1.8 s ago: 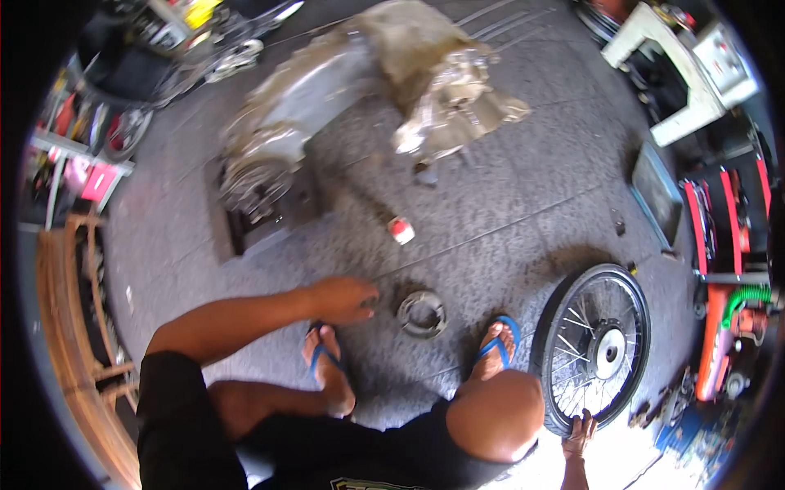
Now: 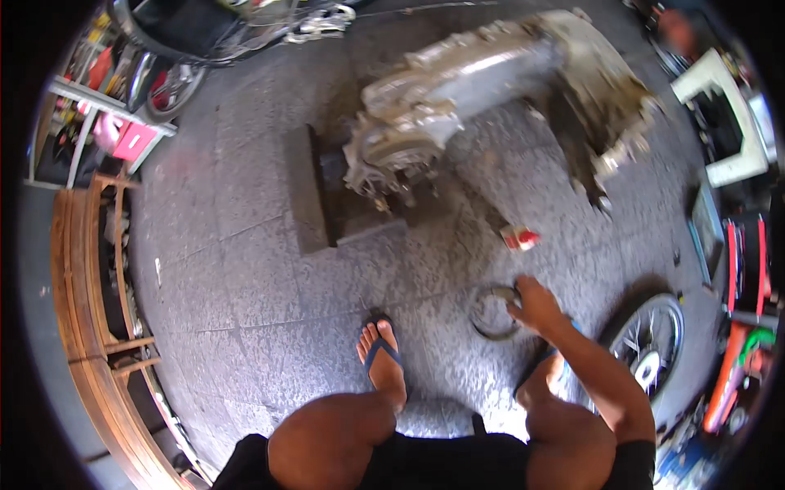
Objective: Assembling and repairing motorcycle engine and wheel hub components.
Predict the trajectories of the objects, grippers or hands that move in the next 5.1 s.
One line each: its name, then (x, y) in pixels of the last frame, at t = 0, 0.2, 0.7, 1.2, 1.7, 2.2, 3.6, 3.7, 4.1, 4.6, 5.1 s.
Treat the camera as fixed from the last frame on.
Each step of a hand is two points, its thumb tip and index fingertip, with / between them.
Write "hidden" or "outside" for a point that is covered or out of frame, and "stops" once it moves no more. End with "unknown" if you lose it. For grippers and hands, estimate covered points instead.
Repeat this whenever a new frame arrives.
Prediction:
ring-shaped brake shoe set: (497, 312) (482, 314) (424, 318) (384, 308) (391, 279) (385, 276) (409, 190) (407, 191) (402, 192) stops
left hand: (355, 382)/(349, 378) (350, 353)/(345, 358) (398, 292)/(420, 280) (378, 257)/(379, 267) (370, 223)/(390, 255) (362, 224)/(384, 250) (406, 196)/(405, 160) (401, 211)/(405, 161) (382, 211)/(382, 173) (368, 197)/(360, 146) (370, 194)/(367, 142)
right hand: (511, 306)/(520, 285) (507, 308)/(524, 286) (454, 311)/(484, 289) (420, 273)/(405, 274) (447, 246)/(413, 261) (449, 243)/(412, 259) (432, 185)/(421, 202) (428, 183)/(425, 199) (414, 175)/(420, 194) (411, 178)/(418, 198) (421, 180)/(440, 184)

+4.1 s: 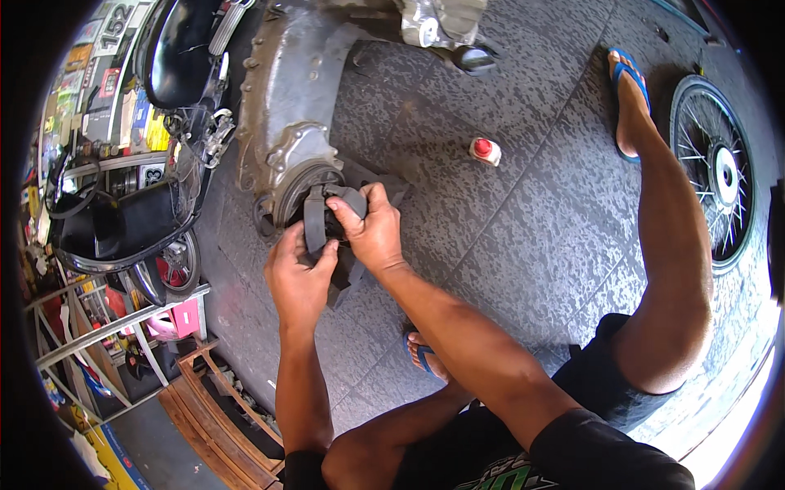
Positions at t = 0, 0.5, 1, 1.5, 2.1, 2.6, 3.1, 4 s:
left hand: (332, 243)/(307, 218) (318, 241)/(277, 215) (318, 237)/(280, 208) (319, 234)/(282, 208) (324, 236)/(281, 209) (342, 232)/(276, 203) (316, 234)/(284, 206) (315, 234)/(283, 205)
right hand: (328, 198)/(358, 200) (334, 199)/(361, 203) (342, 193)/(365, 179) (343, 189)/(358, 163) (340, 195)/(364, 187) (346, 187)/(367, 180) (345, 193)/(360, 173) (414, 118)/(401, 110)

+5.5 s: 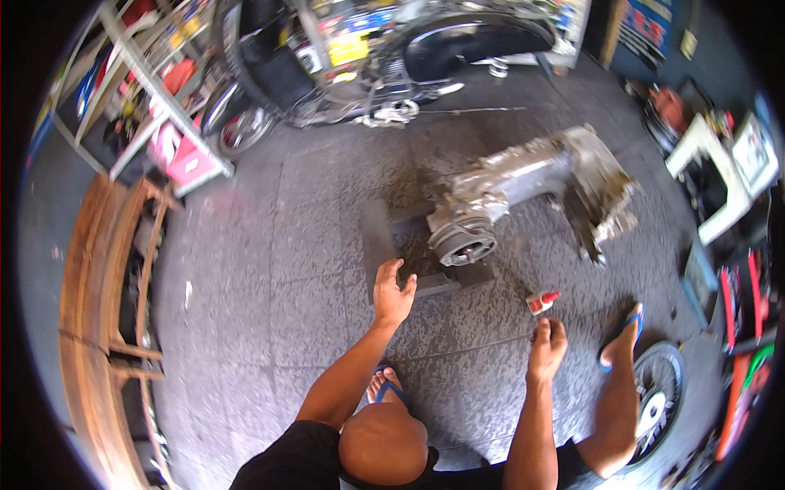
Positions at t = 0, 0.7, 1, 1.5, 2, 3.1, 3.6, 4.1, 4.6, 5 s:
silver engine crankcase: (540, 181) (552, 188) (563, 189) (566, 185) (568, 173) (578, 156) stops
dark wooden support stand: (405, 245) (405, 247) (411, 244) (413, 246) (420, 246) (433, 232) (410, 214) (412, 218) (466, 192) (474, 185)
left hand: (413, 273)/(399, 255) (389, 289)/(370, 278) (399, 281)/(369, 268) (408, 280)/(369, 266) (415, 288)/(372, 262) (376, 199)/(374, 191) (357, 191)/(348, 188) (360, 205)/(337, 206) (416, 177)/(392, 184) (416, 162)/(392, 172)
right hand: (542, 316)/(537, 318) (420, 248)/(422, 236) (449, 258)/(449, 249) (453, 244)/(457, 243) (466, 232)/(459, 223) (486, 223)/(477, 208) (494, 220)/(484, 205) (489, 225)/(481, 211) (494, 220)/(484, 208) (493, 219)/(484, 208)

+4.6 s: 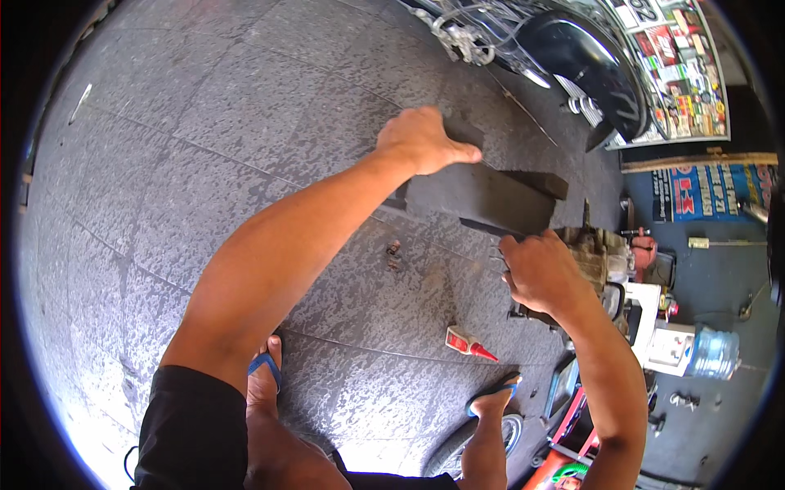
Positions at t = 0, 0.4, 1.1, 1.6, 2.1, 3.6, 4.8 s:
spoked motorcycle wheel with black tire: (464, 453) (464, 453) (464, 453) (464, 453) (464, 453) (464, 453) (490, 457)
silver engine crankcase: (599, 267) (598, 263) (582, 275) (582, 261) stops
dark wooden support stand: (478, 190) (487, 187) (499, 177) (503, 197) (518, 233) stops
small white bottle with red nozzle: (467, 343) (467, 343) (467, 343) (467, 343) (467, 343) (533, 371) (532, 378)
left hand: (477, 153)/(427, 123) (486, 134)/(439, 109) (464, 139)/(428, 103) (439, 175)/(418, 132) (383, 390)/(382, 377) (372, 367)/(360, 354) (369, 368)/(358, 355)
right hand: (513, 273)/(516, 256) (515, 272)/(517, 256) (506, 265)/(510, 262) (465, 420)/(478, 404) outside (514, 363)/(521, 369) (447, 434)/(437, 443)

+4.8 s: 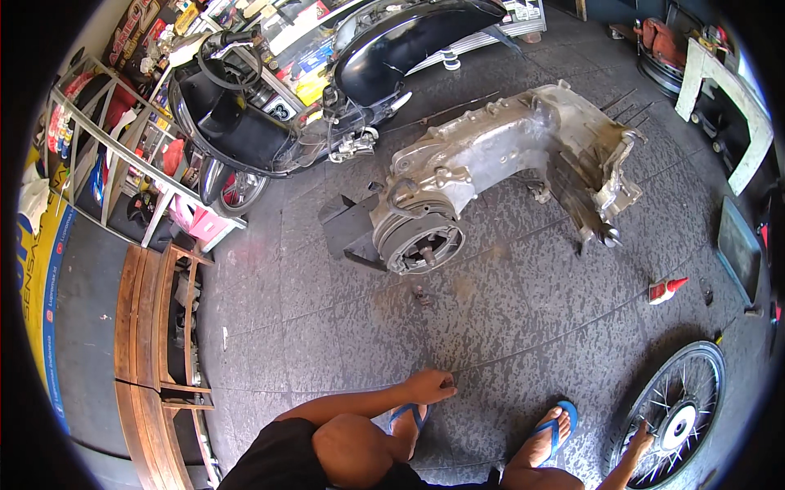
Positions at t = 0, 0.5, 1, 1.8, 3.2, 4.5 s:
spoked motorcycle wheel with black tire: (672, 423) (692, 409) (691, 418) (700, 405) (514, 380) (630, 451)
left hand: (456, 389)/(449, 383) (477, 401)/(480, 392) unknown
right hand: (644, 416)/(642, 433) (688, 419)/(678, 433) (739, 374)/(721, 381) unknown

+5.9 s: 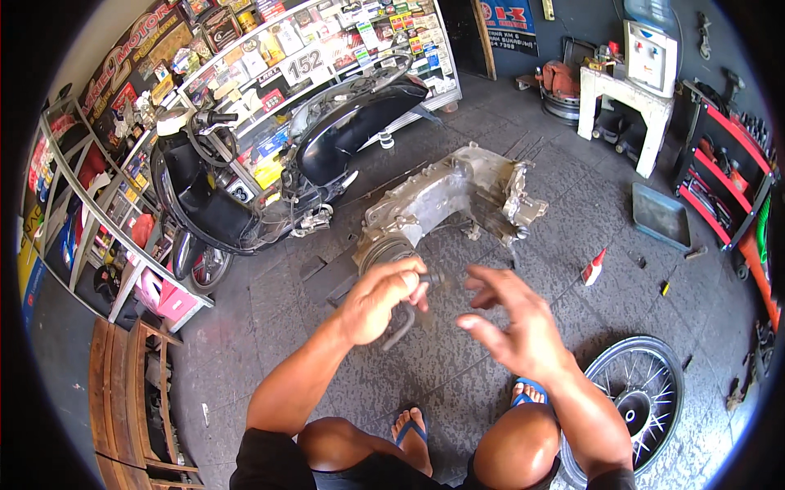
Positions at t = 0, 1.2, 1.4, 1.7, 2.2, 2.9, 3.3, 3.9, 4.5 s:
short curved rubber hose: (400, 326) (425, 375) (425, 382) (419, 381) (408, 380) (413, 372) (438, 328) hidden hidden
left hand: (411, 269)/(418, 290) (461, 349)/(453, 355) (459, 355)/(450, 365) (431, 410)/(412, 400) (402, 345)/(422, 352) (418, 327)/(426, 333) (456, 290)/(456, 290) (514, 270)/(513, 276) (711, 282)/(710, 284)
right hand: (468, 324)/(478, 277) (469, 353)/(479, 328) (469, 366)/(477, 349) (518, 447)/(527, 444) (521, 361)/(517, 348) (456, 348)/(455, 327) (463, 298)/(469, 281) (589, 230)/(583, 224) (758, 170)/(758, 174)

